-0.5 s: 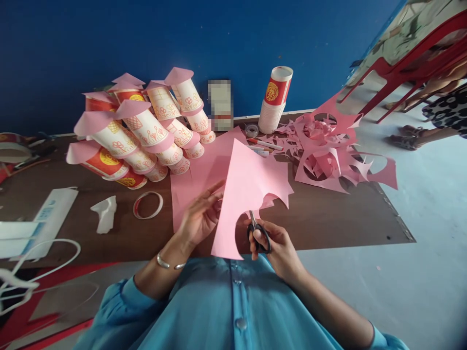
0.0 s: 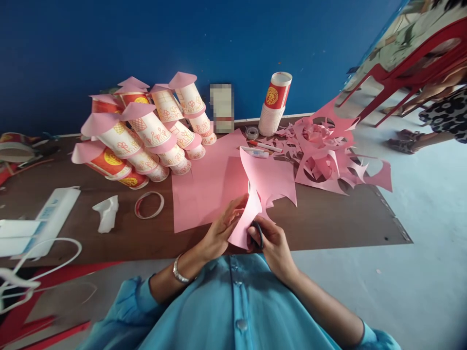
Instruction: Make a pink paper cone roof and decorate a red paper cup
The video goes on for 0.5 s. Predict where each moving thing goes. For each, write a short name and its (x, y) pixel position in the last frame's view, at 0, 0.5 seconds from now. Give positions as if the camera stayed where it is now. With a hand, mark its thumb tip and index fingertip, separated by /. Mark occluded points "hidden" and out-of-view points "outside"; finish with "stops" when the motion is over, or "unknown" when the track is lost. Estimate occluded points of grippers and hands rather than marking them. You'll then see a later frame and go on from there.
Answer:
left hand: (244, 221)/(248, 197) (234, 229)/(231, 213)
right hand: (247, 225)/(249, 233) (235, 224)/(245, 235)

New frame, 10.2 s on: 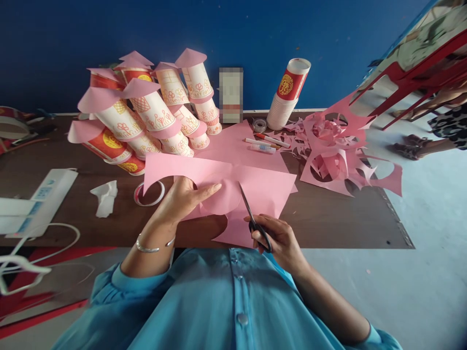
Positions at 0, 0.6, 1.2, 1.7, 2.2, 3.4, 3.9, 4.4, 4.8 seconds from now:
pink paper sheet with curved cutouts: (237, 195) (237, 197) (237, 198) (236, 199) hidden (236, 206) (237, 208) stops

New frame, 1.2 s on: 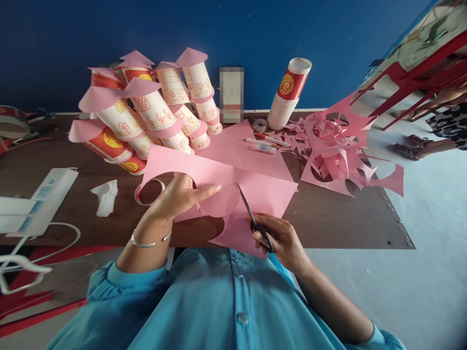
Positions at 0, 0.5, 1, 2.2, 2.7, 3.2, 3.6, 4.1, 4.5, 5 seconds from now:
pink paper sheet with curved cutouts: (237, 197) (236, 199) hidden (237, 205) (238, 207) (239, 209) stops

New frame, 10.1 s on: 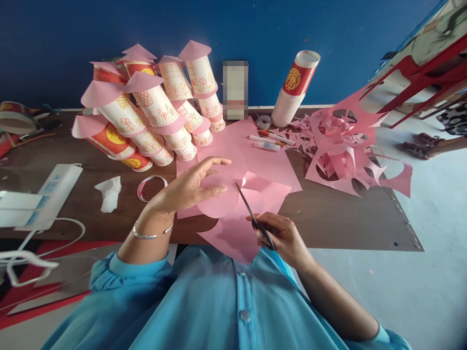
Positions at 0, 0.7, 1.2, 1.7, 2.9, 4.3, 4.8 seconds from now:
black-handled scissors: (255, 219) (252, 218) (253, 218) (253, 219) (281, 187) (322, 126) (285, 167)
pink paper sheet with curved cutouts: (244, 214) (244, 217) (245, 217) (243, 218) (242, 191) stops
pink paper circle: (217, 195) (217, 197) (217, 199) (217, 198) (214, 181) (245, 161) (241, 131)
left hand: (229, 187)/(231, 163) (227, 190)/(233, 166) (226, 193)/(235, 168) (227, 192)/(236, 168) (218, 176)/(211, 169) (244, 159)/(234, 164) (242, 129)/(237, 136)
right hand: (250, 231)/(244, 224) (247, 233)/(243, 224) (248, 232)/(246, 233) (248, 232)/(244, 226) (284, 196)/(277, 183) (328, 123)/(307, 120) (281, 173)/(282, 163)

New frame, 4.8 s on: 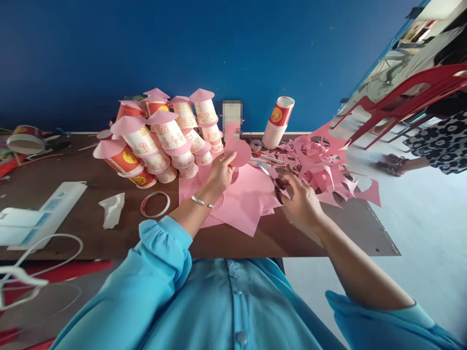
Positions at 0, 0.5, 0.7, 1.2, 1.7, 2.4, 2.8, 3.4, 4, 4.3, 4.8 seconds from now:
black-handled scissors: (276, 183) (265, 196) (262, 195) (264, 196) (270, 165) (247, 175) (244, 179) (248, 181) (245, 193) stops
pink paper circle: (238, 153) (228, 171) (224, 180) (215, 179) (218, 179) (230, 182) (228, 187) (212, 174) (216, 176) stops
right hand: (273, 188)/(273, 180) (273, 200)/(262, 191) (275, 201)/(262, 189) (275, 199)/(264, 193) (264, 175)/(264, 168) (236, 184)/(243, 176) (234, 186)/(240, 180) (242, 188)/(239, 181) (242, 201)/(236, 193) stops

